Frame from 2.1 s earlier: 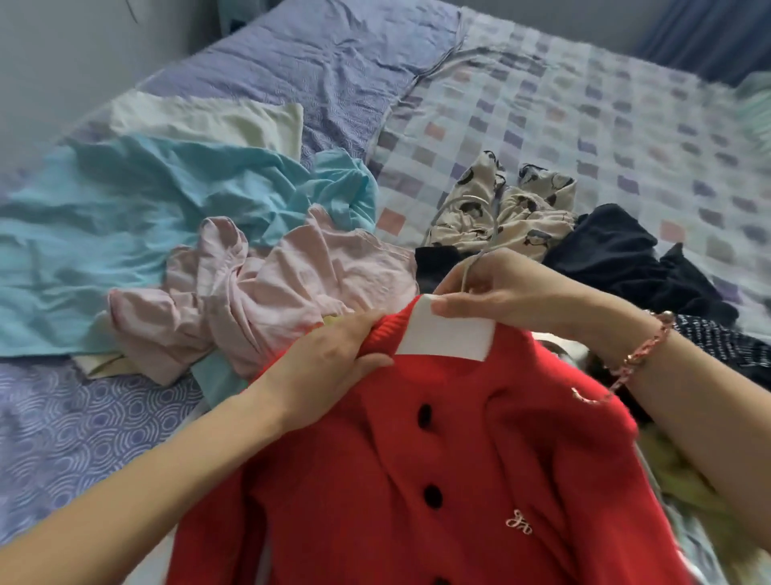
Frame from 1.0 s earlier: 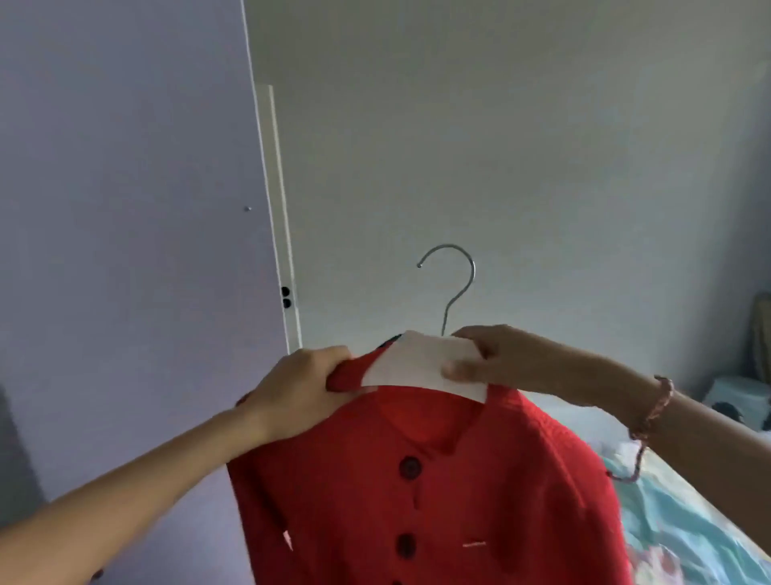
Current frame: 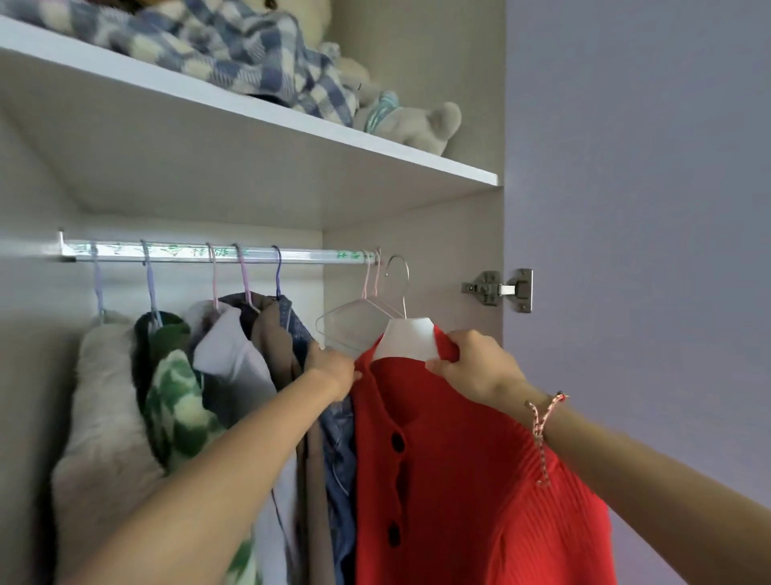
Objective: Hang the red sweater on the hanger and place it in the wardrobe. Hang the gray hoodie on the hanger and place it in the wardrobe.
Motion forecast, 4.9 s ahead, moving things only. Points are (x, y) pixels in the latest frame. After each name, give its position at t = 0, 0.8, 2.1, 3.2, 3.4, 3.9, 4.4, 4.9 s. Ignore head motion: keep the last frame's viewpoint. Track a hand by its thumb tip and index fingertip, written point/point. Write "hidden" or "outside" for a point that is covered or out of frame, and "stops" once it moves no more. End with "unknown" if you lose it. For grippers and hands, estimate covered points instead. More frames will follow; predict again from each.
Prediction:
red buttoned sweater: (452, 482) (390, 405) (378, 415) (378, 415) (378, 415) (378, 415) hidden hidden
white hanger with metal hook: (406, 340) (324, 285) (307, 299) (307, 299) (307, 299) hidden hidden hidden
pink wire hanger: (359, 316) (359, 316) (372, 314) (398, 319) (420, 326) (704, 512) hidden hidden
left hand: (358, 368)/(350, 369) (300, 290)/(305, 283) (366, 306)/(356, 280) (361, 274)/(377, 273) (378, 284)/(393, 283) (634, 435)/(626, 432) unknown
right hand: (427, 357)/(442, 352) (328, 300)/(341, 301) (389, 305)/(388, 311) (481, 383)/(471, 391) (516, 388)/(502, 394) outside unknown

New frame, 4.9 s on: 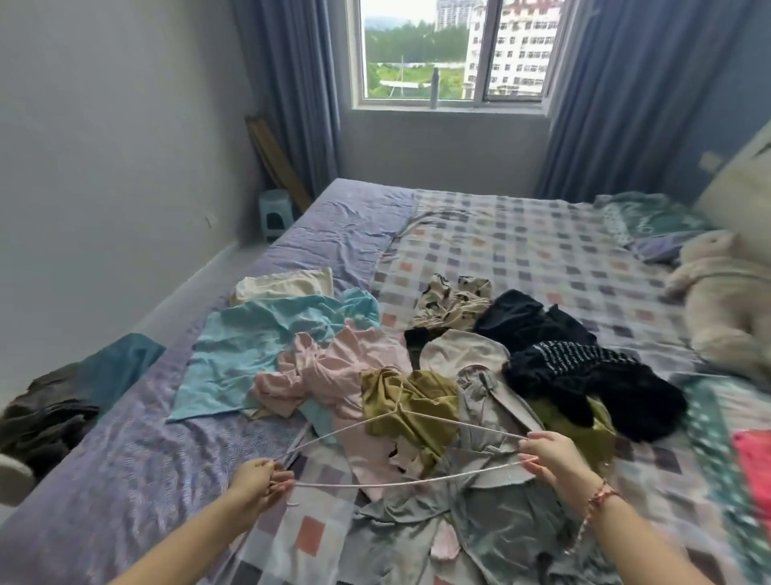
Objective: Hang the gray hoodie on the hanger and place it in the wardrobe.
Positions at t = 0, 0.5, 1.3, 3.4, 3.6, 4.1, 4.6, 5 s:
pink wire hanger: (400, 446) (388, 382) (388, 382) (392, 357) (421, 337) (552, 360) (554, 350) (450, 331)
gray zip hoodie: (488, 501) (488, 501) (544, 406) (434, 406) (431, 390) (497, 402) (518, 409) (431, 352)
left hand: (269, 467)/(280, 471) (350, 410)/(344, 424) (502, 386)/(491, 357) (376, 433)/(370, 428) (372, 408)/(373, 408) (412, 331)/(421, 332) (420, 276)/(434, 273) (435, 227)/(431, 277)
right hand: (524, 455)/(524, 444) (541, 468)/(539, 459) (580, 382)/(580, 362) (374, 333)/(378, 344) (409, 313)/(411, 323) (550, 330)/(558, 342) (508, 322)/(516, 327) (431, 282)/(435, 269)

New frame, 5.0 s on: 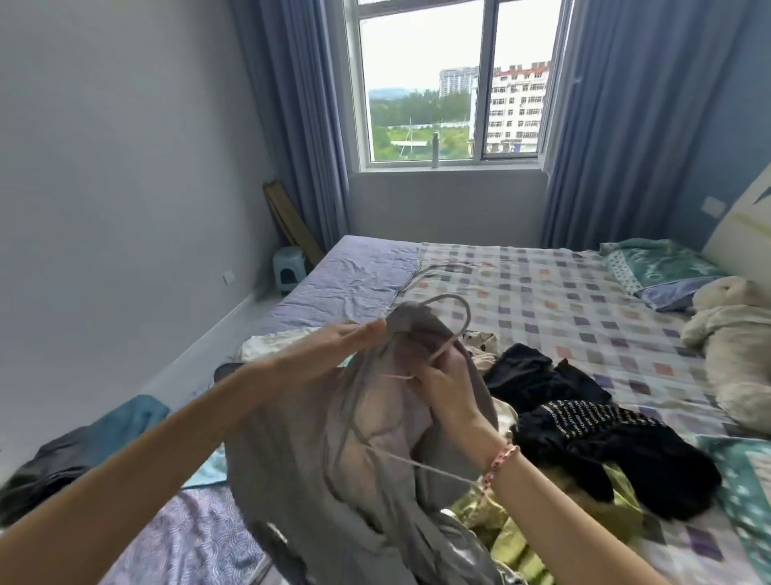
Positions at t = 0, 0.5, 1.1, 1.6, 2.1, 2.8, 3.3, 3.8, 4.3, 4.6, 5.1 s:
pink wire hanger: (416, 410) (339, 354) (279, 341) (276, 405) (338, 365) (357, 356) (371, 310) (369, 296) (401, 274) (431, 308) (438, 314)
gray zip hoodie: (355, 464) (287, 466) (233, 480) (273, 491) (318, 460) (337, 431) (369, 396) (356, 374) (382, 373) (395, 399) (419, 354)
left hand: (385, 312)/(390, 356) (317, 345)/(283, 358) (237, 333)/(198, 351) (229, 388)/(192, 398) (299, 346)/(306, 352) (310, 332)/(279, 345) (339, 278)/(313, 306) (329, 232)/(334, 242) (319, 246)/(297, 220) (296, 293)/(273, 313) (364, 282)/(336, 306)
right hand: (397, 357)/(398, 344) (434, 435)/(436, 436) (309, 503)/(322, 528) (405, 383)/(406, 404) (437, 283)/(440, 309) (459, 245)/(465, 274) (391, 271)/(393, 277) (402, 274)/(388, 273) (436, 250)/(422, 248) (482, 276)/(476, 285) (478, 279)/(476, 288)

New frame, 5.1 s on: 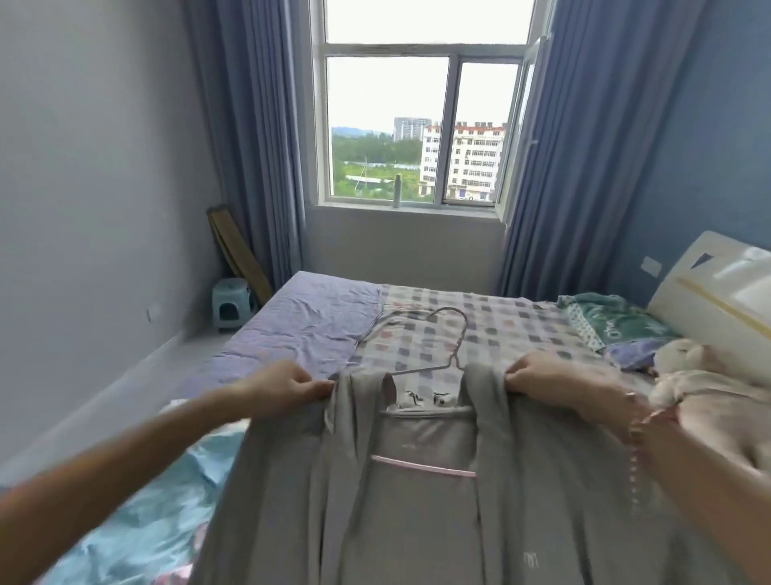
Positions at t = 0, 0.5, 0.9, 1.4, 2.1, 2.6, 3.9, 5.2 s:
pink wire hanger: (434, 410) (405, 524) (405, 524) (405, 524) (405, 524) (405, 524) (405, 524) (414, 528)
gray zip hoodie: (422, 489) outside outside outside outside outside outside outside
left hand: (347, 383)/(303, 411) outside outside outside outside outside outside (389, 574)/outside
right hand: (501, 384)/(501, 398) outside outside outside outside outside outside (415, 525)/(406, 514)

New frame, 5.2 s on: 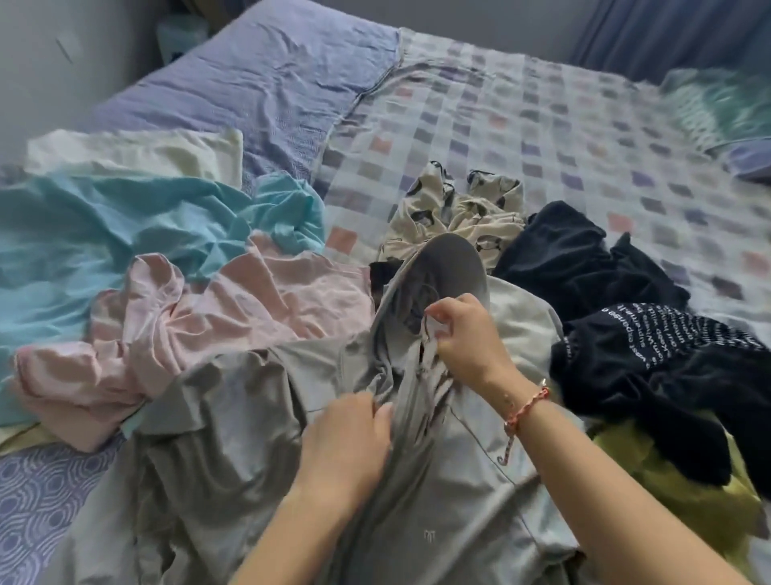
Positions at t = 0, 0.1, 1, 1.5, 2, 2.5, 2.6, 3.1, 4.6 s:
pink wire hanger: (428, 332) (430, 319) (564, 186) hidden hidden hidden hidden hidden hidden
gray zip hoodie: (385, 458) (388, 445) (424, 425) hidden hidden hidden hidden hidden hidden
left hand: (392, 390)/(381, 404) (403, 330)/(408, 329) (477, 226)/(458, 244) unknown
right hand: (440, 326)/(425, 310) (437, 308)/(427, 298) (545, 58)/(545, 129) unknown

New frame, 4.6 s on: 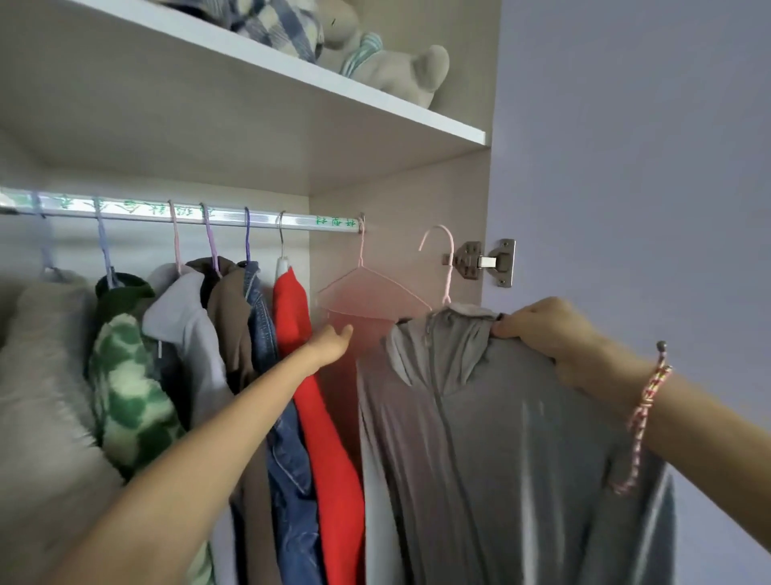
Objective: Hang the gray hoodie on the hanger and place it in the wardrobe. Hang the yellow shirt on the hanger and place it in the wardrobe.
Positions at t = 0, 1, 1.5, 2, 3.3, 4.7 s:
pink wire hanger: (446, 296) (310, 238) (311, 258) (311, 258) hidden hidden
pink wire hanger: (367, 292) (367, 292) (367, 292) (358, 285) outside hidden
gray zip hoodie: (494, 458) (343, 347) (347, 367) (347, 367) hidden hidden
left hand: (352, 325)/(332, 331) (311, 259)/(312, 247) (357, 291)/(347, 289) (351, 292)/(343, 283) outside unknown
right hand: (489, 331)/(496, 336) (320, 284)/(317, 293) (385, 297)/(384, 284) (383, 275)/(387, 278) unknown

